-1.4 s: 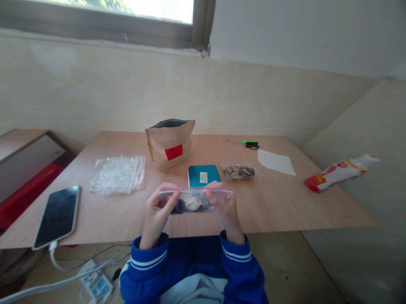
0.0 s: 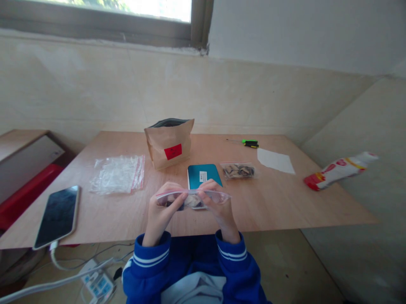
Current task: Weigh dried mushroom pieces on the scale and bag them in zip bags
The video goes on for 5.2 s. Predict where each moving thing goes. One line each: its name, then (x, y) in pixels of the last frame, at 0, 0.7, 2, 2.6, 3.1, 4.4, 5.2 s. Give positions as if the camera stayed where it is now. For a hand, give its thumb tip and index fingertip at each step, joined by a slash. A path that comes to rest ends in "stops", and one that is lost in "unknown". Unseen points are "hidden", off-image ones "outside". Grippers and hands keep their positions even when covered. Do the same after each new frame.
clear zip bag of dark and pale mushroom pieces: (192, 200) (193, 204) (192, 203) (185, 201) (181, 196) (240, 167) (240, 167)
brown paper pouch with red label: (169, 144) (169, 144) (169, 144) (169, 144) (169, 144) (169, 144) (175, 161)
left hand: (185, 193)/(186, 196) (188, 199)/(190, 198) (181, 195)/(184, 197) (164, 187)/(169, 194) (148, 183)/(154, 190) (148, 185)/(159, 186) (178, 175)/(184, 184)
right hand: (201, 192)/(200, 193) (198, 193)/(199, 197) (201, 189)/(201, 194) (199, 195)/(196, 194) (196, 203)/(192, 186) (202, 129)/(194, 117) (188, 174)/(175, 178)

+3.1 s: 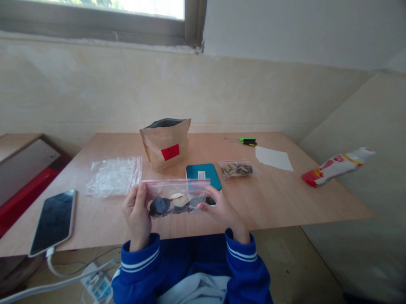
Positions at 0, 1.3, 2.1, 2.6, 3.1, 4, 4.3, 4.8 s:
clear zip bag of dark and pale mushroom pieces: (178, 198) (233, 165) stops
brown paper pouch with red label: (166, 145) (166, 145) (172, 162) (171, 165) stops
left hand: (145, 185)/(152, 192) (145, 187)/(157, 188) (176, 176)/(182, 185) (183, 180)/(188, 189) (183, 180)/(187, 187) (165, 177)/(172, 183) (176, 180)/(182, 184) (182, 183)/(189, 191)
right hand: (194, 204)/(190, 187) (198, 129)/(191, 116) (185, 175)/(173, 179) unknown

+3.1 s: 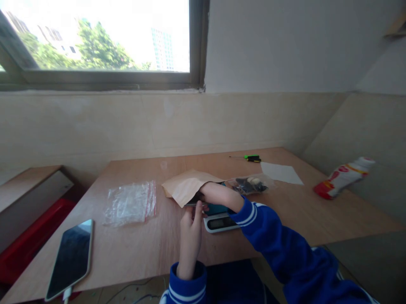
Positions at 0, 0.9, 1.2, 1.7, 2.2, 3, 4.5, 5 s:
left hand: (201, 201)/(205, 209) (184, 199)/(190, 205) (195, 202)/(199, 206) (201, 204)/(206, 212) (202, 205)/(207, 213) (183, 197)/(188, 206) (185, 201)/(190, 210) (191, 204)/(195, 212)
right hand: (197, 193)/(187, 193) (218, 195)/(217, 185) (220, 191)/(212, 199) unknown

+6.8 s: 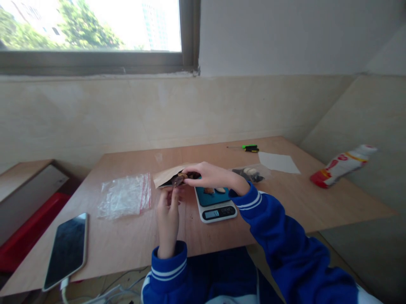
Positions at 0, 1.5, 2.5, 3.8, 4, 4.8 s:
brown paper pouch with red label: (174, 177) (178, 171) (170, 163) stops
dark dried mushroom piece: (193, 176) (210, 171) (208, 177) (205, 182) stops
left hand: (178, 189)/(179, 190) (173, 183)/(179, 183) (171, 187)/(177, 191) (167, 198)/(174, 201) (167, 199)/(174, 201) (163, 196)/(151, 186)
right hand: (185, 182)/(180, 183) (212, 173)/(206, 173) (212, 176)/(210, 171) (206, 166)/(203, 169) (195, 142)/(186, 145) (177, 147)/(169, 148)

